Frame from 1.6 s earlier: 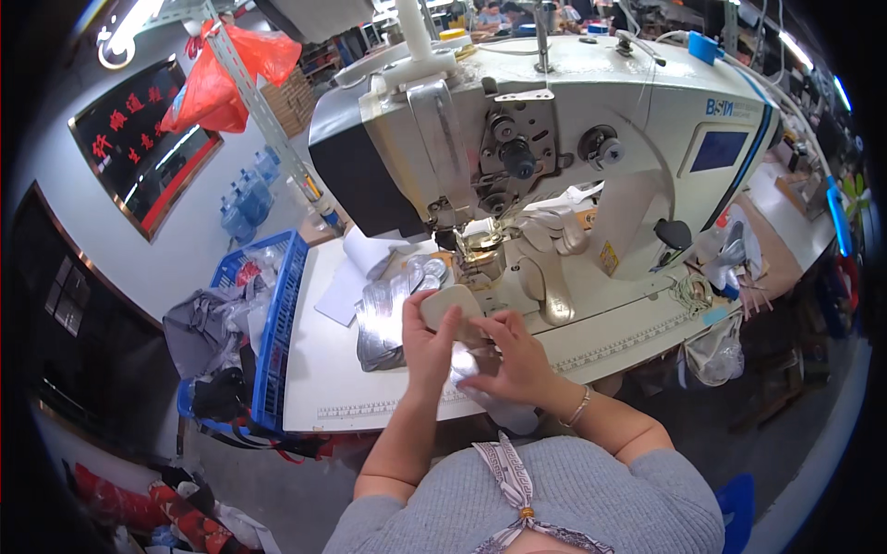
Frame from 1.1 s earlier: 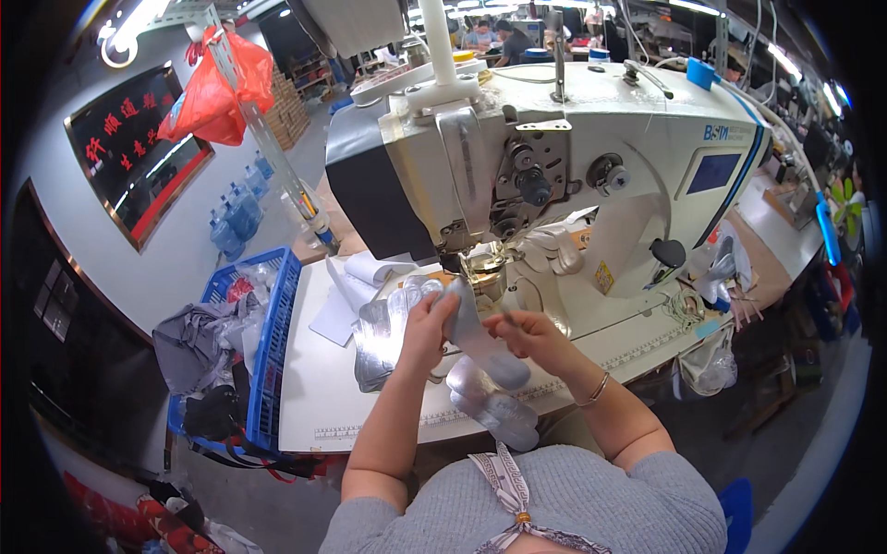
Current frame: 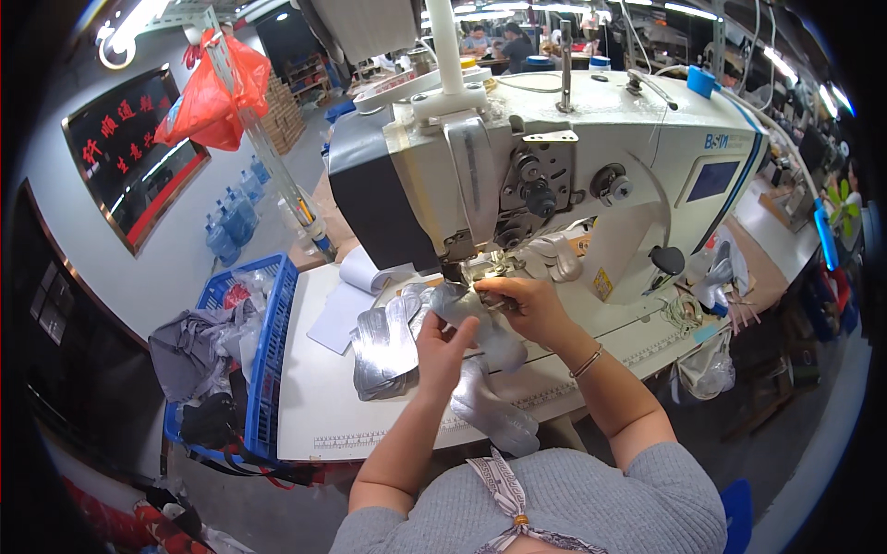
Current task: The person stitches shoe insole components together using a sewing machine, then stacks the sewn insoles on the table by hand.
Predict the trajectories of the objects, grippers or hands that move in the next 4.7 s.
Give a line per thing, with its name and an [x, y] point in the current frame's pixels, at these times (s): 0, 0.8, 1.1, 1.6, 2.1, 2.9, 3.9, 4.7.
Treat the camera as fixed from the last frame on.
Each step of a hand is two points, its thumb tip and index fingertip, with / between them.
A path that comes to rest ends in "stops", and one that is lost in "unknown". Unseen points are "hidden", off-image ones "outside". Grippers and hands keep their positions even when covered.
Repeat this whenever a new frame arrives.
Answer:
silver insole: [478, 323] [455, 298] [425, 285] [410, 331] [443, 339] [446, 309] [435, 291] [362, 319]
small dark thread snips: [500, 302] [499, 301] [496, 300] [494, 300] [495, 298] [499, 298] [519, 322] [518, 328]
left hand: [472, 318]/[462, 307] [457, 295]/[453, 279] [448, 287]/[446, 275] [460, 299]/[443, 291] [470, 322]/[452, 317] [462, 309]/[458, 291] [439, 291]/[435, 282] [383, 348]/[372, 331]
right hand: [507, 305]/[482, 283] [500, 302]/[482, 284] [494, 297]/[481, 283] [496, 297]/[482, 285] [498, 299]/[481, 283] [501, 300]/[483, 284] [505, 324]/[501, 318] [503, 331]/[500, 320]

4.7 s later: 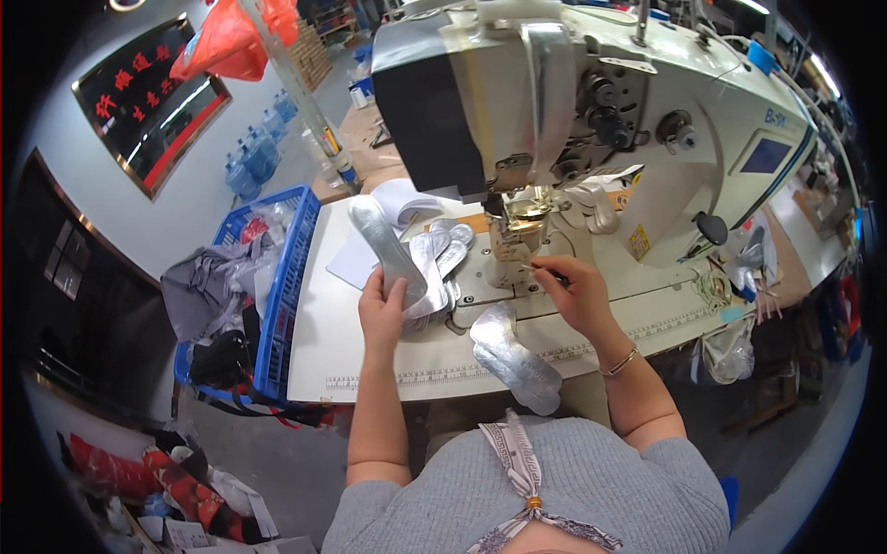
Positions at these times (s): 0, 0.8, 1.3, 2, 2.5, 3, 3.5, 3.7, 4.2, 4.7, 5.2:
silver insole: [387, 252] [425, 269] [425, 269] [425, 269] [425, 269] [425, 269] [425, 269] [425, 269] [425, 269] [425, 269] hidden
silver insole: [511, 361] [519, 343] [495, 268] [518, 256] [501, 251] [473, 223] [474, 284] [505, 278] [496, 251] [476, 227] [475, 223]
small dark thread snips: [553, 274] [578, 285] [590, 284] [539, 243] [537, 242] [531, 240] [530, 241] [533, 240] [536, 240] [533, 241] [561, 251]
left hand: [406, 285]/[396, 267] [489, 295]/[487, 287] [489, 219]/[490, 215] [520, 274]/[505, 259] [496, 245]/[494, 225] [477, 213]/[474, 200] [507, 265]/[486, 262] [532, 312]/[502, 286] [498, 260]/[490, 243] [486, 219]/[479, 209] [467, 211]/[464, 201]
right hand: [537, 275]/[534, 264] [563, 287]/[562, 273] [576, 285]/[575, 270] [543, 245]/[522, 223] [540, 244]/[521, 223] [532, 240]/[518, 223] [526, 240]/[517, 222] [530, 240]/[518, 222] [540, 241]/[520, 222] [535, 239]/[520, 223] [543, 243]/[534, 229]

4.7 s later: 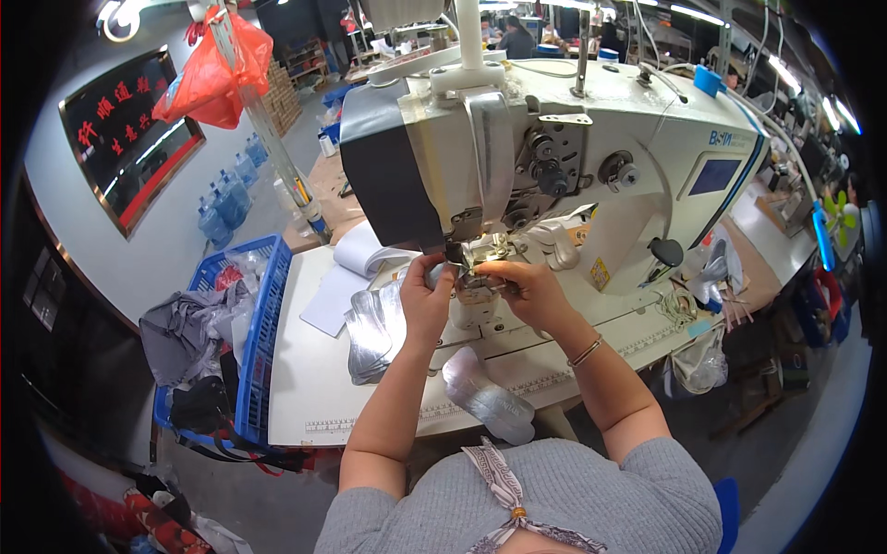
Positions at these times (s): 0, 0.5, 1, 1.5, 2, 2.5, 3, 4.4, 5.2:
silver insole: [442, 274] [442, 270] [413, 335] [402, 352] [387, 323] stops
silver insole: [485, 397] [485, 397] [485, 397] [485, 397] [486, 397] [466, 326] [459, 314] [472, 295] [442, 277]
small dark thread snips: [496, 284] [523, 291] [519, 307] [507, 310] [538, 312] [560, 310] [557, 308] [500, 289] [493, 287]
left hand: [451, 266]/[445, 257] [433, 259]/[431, 249] [443, 314]/[433, 316] [410, 336]/[399, 324] [476, 376]/[456, 346] [449, 282]/[449, 278] [453, 264]/[452, 258] [490, 315]/[475, 299] [450, 263]/[445, 246]
right hand: [498, 282]/[483, 268] [505, 285]/[497, 273] [504, 309]/[499, 296] [492, 313]/[491, 303] [523, 315]/[523, 302] [545, 309]/[542, 297] [543, 310]/[541, 294] [504, 293]/[481, 269] [507, 287]/[481, 267]

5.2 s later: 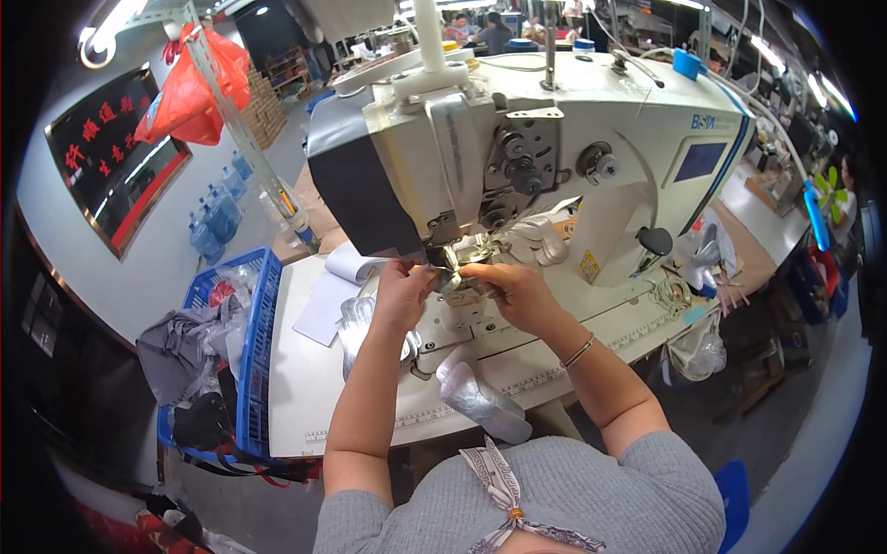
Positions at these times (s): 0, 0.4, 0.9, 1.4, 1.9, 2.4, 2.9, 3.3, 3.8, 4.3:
silver insole: [430, 280] [392, 292] [464, 310] [443, 291] [427, 279] [429, 279] [445, 358] [396, 349] [374, 331] [374, 331]
silver insole: [480, 399] [480, 399] [480, 399] [480, 399] [480, 399] [480, 399] [480, 399] [480, 399] [481, 396] [450, 331]
small dark thread snips: [481, 287] [479, 283] [484, 284] [486, 285] [484, 284] [523, 295] [505, 309] [494, 303] [522, 308] [549, 303]
left hand: [437, 265]/[432, 248] [429, 279]/[414, 264] [489, 347]/[462, 320] [449, 285]/[443, 273] [439, 267]/[432, 261] [423, 265]/[426, 261] [433, 333]/[435, 329] [403, 347]/[397, 333] [471, 393]/[450, 370] [436, 292]/[434, 288]
right hand: [496, 286]/[468, 268] [485, 287]/[463, 268] [489, 289]/[466, 268] [495, 288]/[468, 267] [495, 284]/[468, 266] [508, 292]/[500, 277] [489, 311]/[482, 298] [482, 306]/[482, 297] [507, 312]/[508, 300] [535, 303]/[533, 290]

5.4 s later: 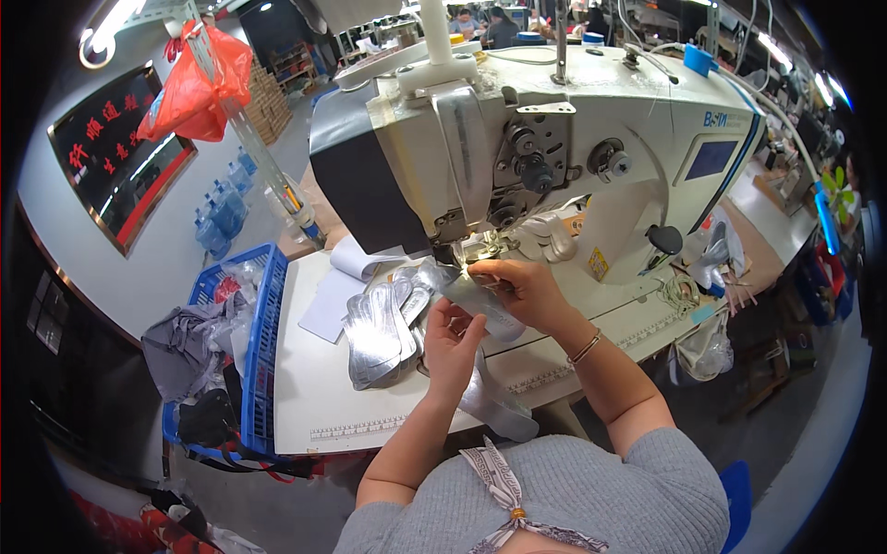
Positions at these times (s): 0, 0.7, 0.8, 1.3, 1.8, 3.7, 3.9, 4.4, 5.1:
silver insole: [480, 303] [451, 283] [440, 279] [426, 333] [467, 308] [403, 389] [371, 327] stops
silver insole: [491, 402] [491, 402] [491, 402] [491, 402] [491, 402] [491, 402] [491, 402] [479, 380] [458, 319]
small dark thread snips: [493, 284] [492, 287] [489, 284] [486, 281] [490, 281] [484, 312] [516, 303] [538, 296] [510, 286]
left hand: [481, 316]/[462, 297] [446, 269]/[445, 256] [442, 263]/[439, 255] [462, 295]/[443, 296] [485, 343]/[465, 322] [428, 346]/[418, 336] [388, 351]/[356, 331] [458, 350]/[452, 338] [449, 277]/[441, 263]
right hand: [499, 289]/[476, 267] [493, 284]/[475, 266] [490, 284]/[474, 266] [487, 280]/[473, 266] [494, 281]/[476, 266] [468, 318]/[465, 307] [497, 306]/[497, 297] [522, 298]/[521, 285] [503, 287]/[491, 265]

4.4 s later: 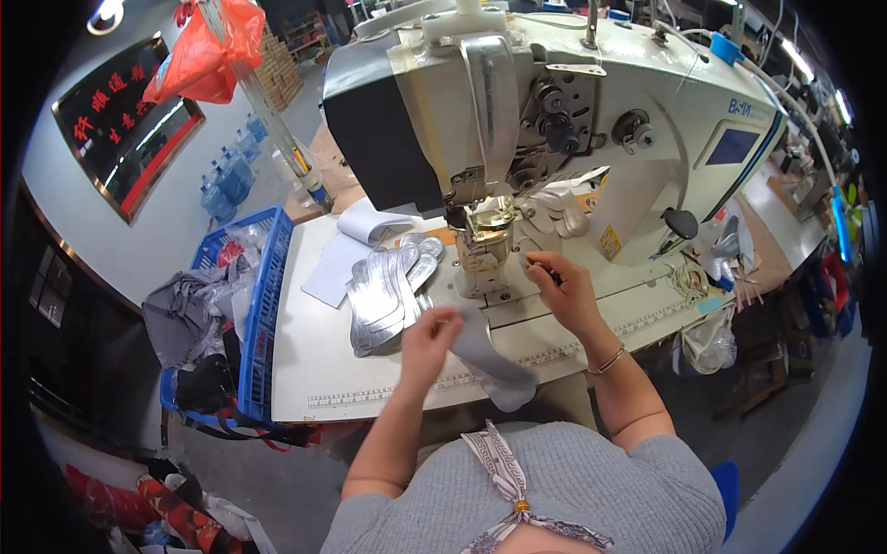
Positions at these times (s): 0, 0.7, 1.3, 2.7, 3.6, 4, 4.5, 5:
silver insole: [484, 353] [465, 287] [483, 267] [481, 277] [443, 244] [441, 240] stops
small dark thread snips: [547, 270] [520, 258] [507, 251] [500, 250] [502, 249] [506, 254] [521, 265] [522, 266]
left hand: [462, 321]/[457, 309] [457, 245]/[449, 231] [486, 279]/[475, 265] [495, 330]/[475, 305] [456, 233]/[447, 226] [445, 230]/[437, 220] [452, 235]/[433, 216] [446, 228]/[431, 212]
right hand: [531, 271]/[530, 258] [512, 258]/[500, 235] [512, 255]/[489, 235] [504, 253]/[485, 235] [507, 252]/[487, 234] [509, 255]/[489, 232] [513, 265]/[495, 233] [514, 264]/[498, 238]

